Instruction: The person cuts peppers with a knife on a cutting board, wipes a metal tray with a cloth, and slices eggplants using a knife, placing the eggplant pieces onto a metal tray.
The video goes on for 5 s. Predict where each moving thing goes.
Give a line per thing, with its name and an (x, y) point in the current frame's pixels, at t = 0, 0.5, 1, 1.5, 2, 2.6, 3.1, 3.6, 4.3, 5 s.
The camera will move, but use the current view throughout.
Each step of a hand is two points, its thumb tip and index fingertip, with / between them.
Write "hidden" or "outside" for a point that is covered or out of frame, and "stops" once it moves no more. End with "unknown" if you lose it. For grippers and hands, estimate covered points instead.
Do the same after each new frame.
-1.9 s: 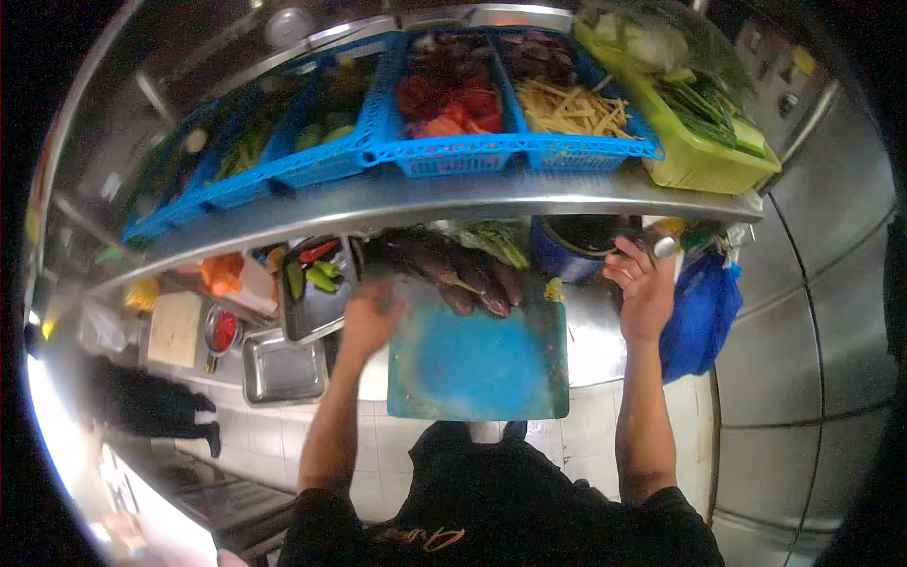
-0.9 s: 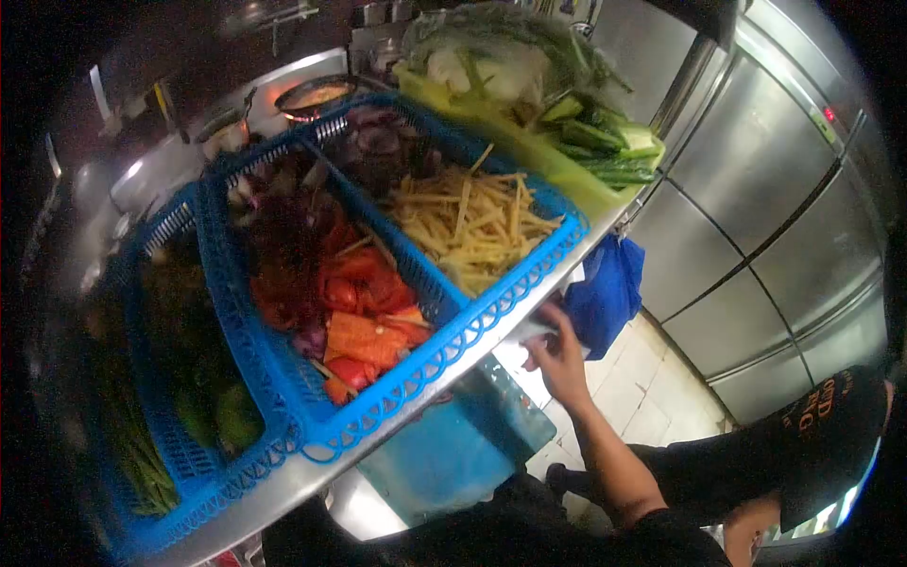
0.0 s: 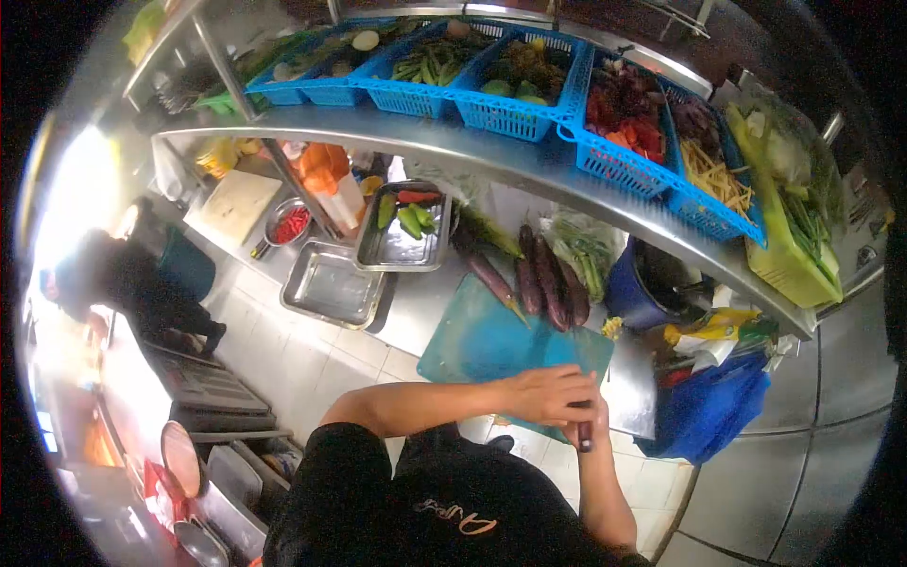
large kitchen knife: (582, 411) (492, 386) (489, 400) (618, 404) (573, 411) (525, 394) (521, 380) (516, 391) (500, 345) (559, 403)
yellow-green pepper: (385, 210) (378, 195) (372, 182) (482, 324) (511, 375) (512, 372) (509, 374) (499, 353) (497, 348) (500, 344)
green pepper: (410, 223) (410, 223) (410, 223) (410, 223) (410, 223) (410, 223) (410, 223) (410, 223) (410, 223) (430, 221)
left hand: (571, 426)/(594, 414) (396, 216)/(390, 204) (392, 196)/(390, 191) (471, 334)/(486, 313) (504, 383)/(513, 370) (511, 378)/(515, 364) (507, 377)/(514, 367) (489, 369)/(499, 361) (487, 368)/(498, 360) (427, 218)/(421, 205)
right hand: (590, 378)/(572, 376) (513, 434)/(517, 428) (502, 454)/(506, 435) (605, 450)/(609, 436) (563, 457)/(568, 458) (526, 454)/(534, 451) (521, 436)/(528, 430) (527, 448)/(534, 445) (503, 393)/(511, 386) (559, 452)/(564, 453)

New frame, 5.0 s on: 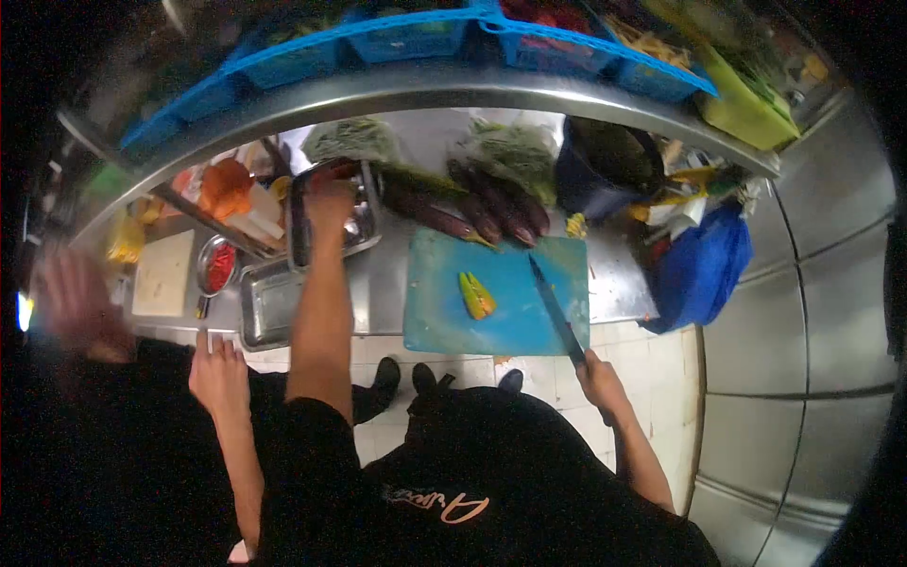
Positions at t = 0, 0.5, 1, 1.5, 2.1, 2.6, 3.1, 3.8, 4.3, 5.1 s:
large kitchen knife: (558, 318) (566, 327) (540, 320) (545, 331) (527, 305) (538, 326) (528, 325) (543, 324) (536, 329) (558, 320)
green pepper: (356, 191) (373, 184) (510, 293) (510, 292) (512, 301) (509, 302) (504, 305) (459, 276) (448, 274) (448, 274)
red pepper: (332, 173) (332, 173) (332, 173) (332, 173) (332, 173) (332, 173) (332, 173) (332, 173) (333, 169) (502, 267)
left hand: (350, 194)/(338, 184) (388, 192)/(377, 177) (511, 299)/(514, 282) (511, 300)/(513, 284) (507, 308)/(518, 294) (497, 308)/(509, 299) (497, 312)/(509, 302) (462, 292)/(454, 274) (337, 174)/(334, 170) (505, 278)/(505, 266)
right hand: (581, 365)/(586, 364) (574, 372)/(580, 374) (564, 374)/(568, 371) (569, 387)/(574, 383) (546, 363)/(550, 358) (564, 380)/(568, 376) (557, 380)/(562, 373) (568, 372)/(572, 372) (564, 379)/(569, 380) (573, 378)/(571, 363)

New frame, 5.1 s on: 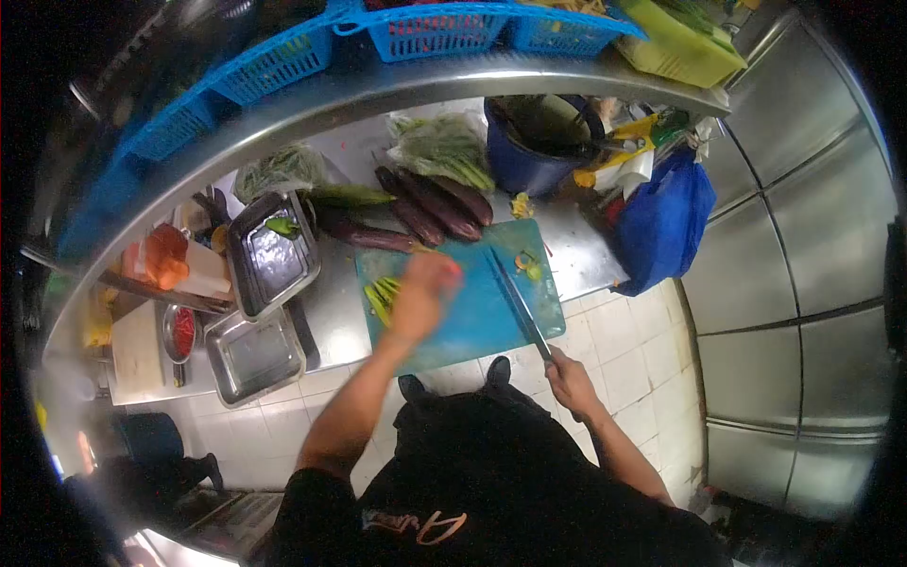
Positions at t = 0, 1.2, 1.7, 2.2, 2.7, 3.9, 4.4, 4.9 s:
large kitchen knife: (522, 309) (508, 333) (511, 313) (496, 324) (480, 308) (493, 273) (489, 281) (489, 281)
red pepper: (446, 272) (475, 311) (467, 298) (469, 301) (466, 292) (465, 303) (468, 312) (464, 316)
left hand: (453, 282)/(450, 270) (478, 316)/(473, 305) (464, 326)/(473, 313) (471, 323)/(476, 309) (468, 317)/(472, 303) (452, 300)/(449, 289) (461, 313)/(462, 301) (453, 318)/(457, 311)
right hand: (550, 365)/(545, 350) (550, 390)/(553, 380) (547, 365)/(550, 360) (535, 378)/(540, 370) (512, 361)/(516, 351) (527, 312)/(526, 296) (473, 307)/(472, 292) (466, 301)/(468, 299)

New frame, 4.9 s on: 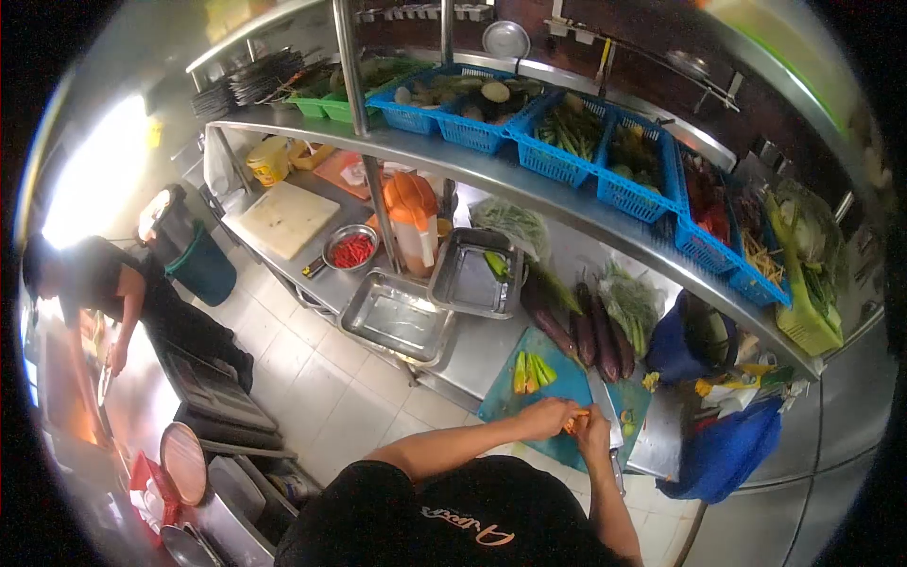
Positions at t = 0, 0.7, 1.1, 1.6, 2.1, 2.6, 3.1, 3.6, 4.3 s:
red pepper: (574, 421) (578, 409) (586, 415) (503, 355) (384, 306) (393, 298) (378, 298) (523, 415) (551, 413)
left hand: (568, 417)/(572, 415) (572, 396)/(573, 393) (577, 412)/(584, 402) (492, 368)/(500, 352) (361, 289)/(363, 285) (382, 282)/(382, 275) (373, 278)/(374, 276) (523, 394)/(524, 388) (538, 372)/(540, 357)
right hand: (582, 413)/(582, 413) (602, 417)/(597, 410) (578, 416)/(579, 411) (491, 368)/(489, 363) (397, 315)/(394, 311) (399, 307)/(402, 286) (404, 321)/(408, 318) (537, 405)/(538, 397) (565, 404)/(576, 384)

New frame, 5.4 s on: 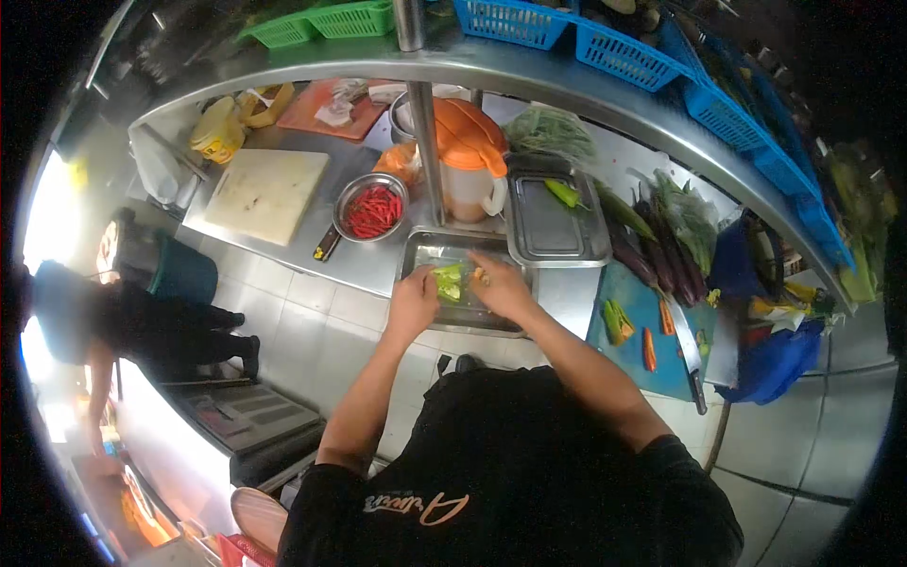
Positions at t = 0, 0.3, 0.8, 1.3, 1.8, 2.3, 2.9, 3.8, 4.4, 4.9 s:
yellow-green pepper: (616, 322) (616, 322) (616, 322) (616, 322) (616, 322) (616, 322) (611, 330) (461, 287) (429, 256) (465, 257)
green pepper: (448, 281) (463, 281) (458, 265) (460, 269) (472, 285) (635, 309) (639, 295) stops
left hand: (430, 274)/(434, 270) (448, 272)/(450, 268) (444, 269)/(446, 254) (446, 276)/(449, 263) (462, 288)/(466, 274) (633, 300)/(634, 282) (598, 327)/(597, 318) (445, 283)/(442, 283) (411, 258)/(411, 255) (444, 266)/(445, 260)
right hand: (473, 274)/(471, 257) (466, 275)/(463, 263) (466, 271)/(471, 263) (461, 277)/(464, 267) (485, 290)/(486, 280) (660, 355)/(653, 350) (619, 330)/(623, 319) (467, 279)/(465, 269) (479, 269)/(474, 256) (454, 274)/(453, 276)

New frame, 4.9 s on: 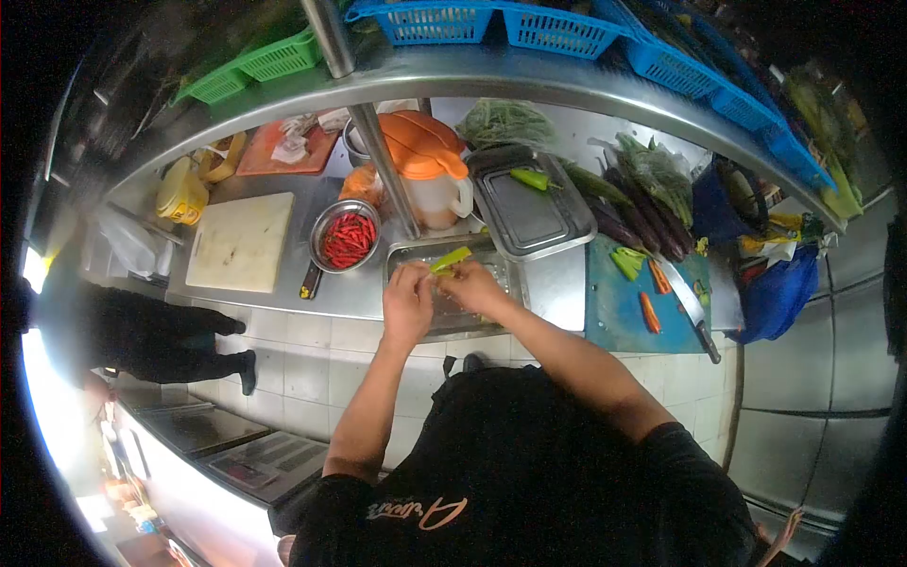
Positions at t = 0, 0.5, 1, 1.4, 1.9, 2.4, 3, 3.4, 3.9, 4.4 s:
yellow-green pepper: (446, 265) (444, 264) (437, 268) (442, 266) (427, 274) (440, 283) (438, 276) (458, 297) (605, 312) (621, 306)
left hand: (428, 279)/(427, 273) (424, 274)/(420, 271) (415, 274)/(412, 274) (421, 278)/(416, 275) (407, 281)/(406, 277) (422, 284)/(420, 283) (413, 282)/(411, 284) (432, 298)/(425, 299) (579, 307)/(576, 304) (597, 314)/(594, 301)
right hand: (439, 283)/(439, 286) (450, 279)/(446, 275) (446, 283)/(449, 271) (448, 280)/(453, 271) (465, 264)/(463, 263) (461, 271)/(463, 269) (468, 285)/(469, 279) (489, 297)/(491, 297) (632, 299)/(629, 298) (650, 331)/(645, 329)

